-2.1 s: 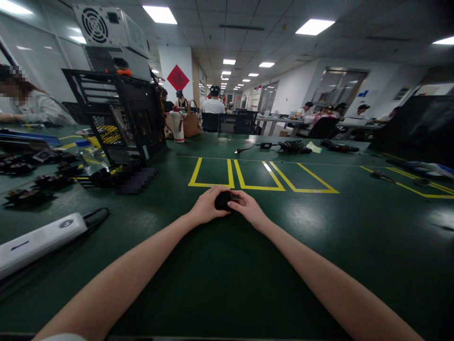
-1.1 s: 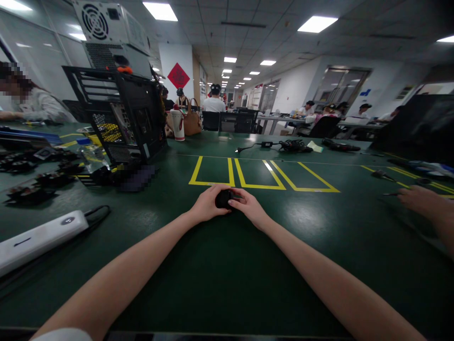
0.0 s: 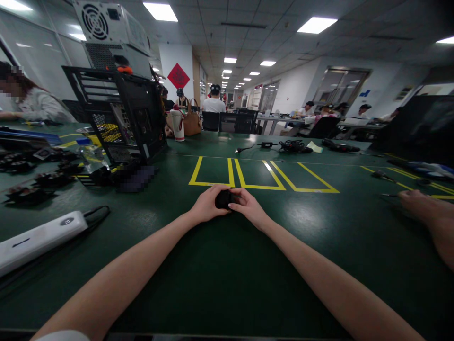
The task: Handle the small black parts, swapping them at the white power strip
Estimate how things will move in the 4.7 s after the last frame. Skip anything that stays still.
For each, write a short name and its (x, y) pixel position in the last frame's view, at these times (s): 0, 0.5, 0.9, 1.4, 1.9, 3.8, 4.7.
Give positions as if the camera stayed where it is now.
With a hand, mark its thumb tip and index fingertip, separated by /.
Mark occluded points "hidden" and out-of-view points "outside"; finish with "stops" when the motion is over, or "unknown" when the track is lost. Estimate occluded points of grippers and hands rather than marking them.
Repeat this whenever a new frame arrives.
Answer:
small black mouse-shaped part: (223, 199) (223, 199) (223, 200) (223, 199) (225, 197) (59, 277) (231, 198)
left hand: (229, 211)/(231, 189) (229, 211)/(231, 189) (229, 211)/(231, 189) (229, 211)/(231, 189) (229, 209)/(228, 187) (76, 283)/(88, 248) (237, 211)/(236, 188)
right hand: (231, 205)/(230, 193) (231, 205)/(230, 193) (231, 204)/(230, 191) (230, 204)/(231, 192) (232, 203)/(232, 192) (64, 291)/(73, 248) (239, 204)/(235, 191)

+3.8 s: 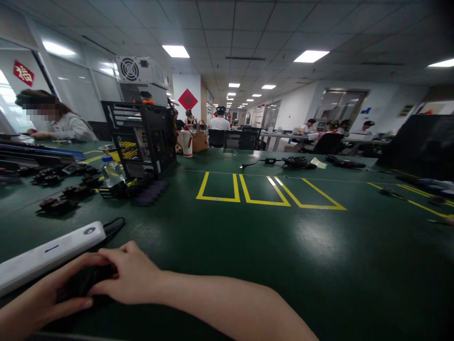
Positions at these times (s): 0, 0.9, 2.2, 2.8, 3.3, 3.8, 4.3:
small black mouse-shaped part: (84, 281) (236, 213) stops
left hand: (94, 290)/(108, 256) (242, 226)/(241, 203) stops
right hand: (89, 294)/(97, 254) (244, 218)/(240, 206) (241, 215)/(240, 209) stops

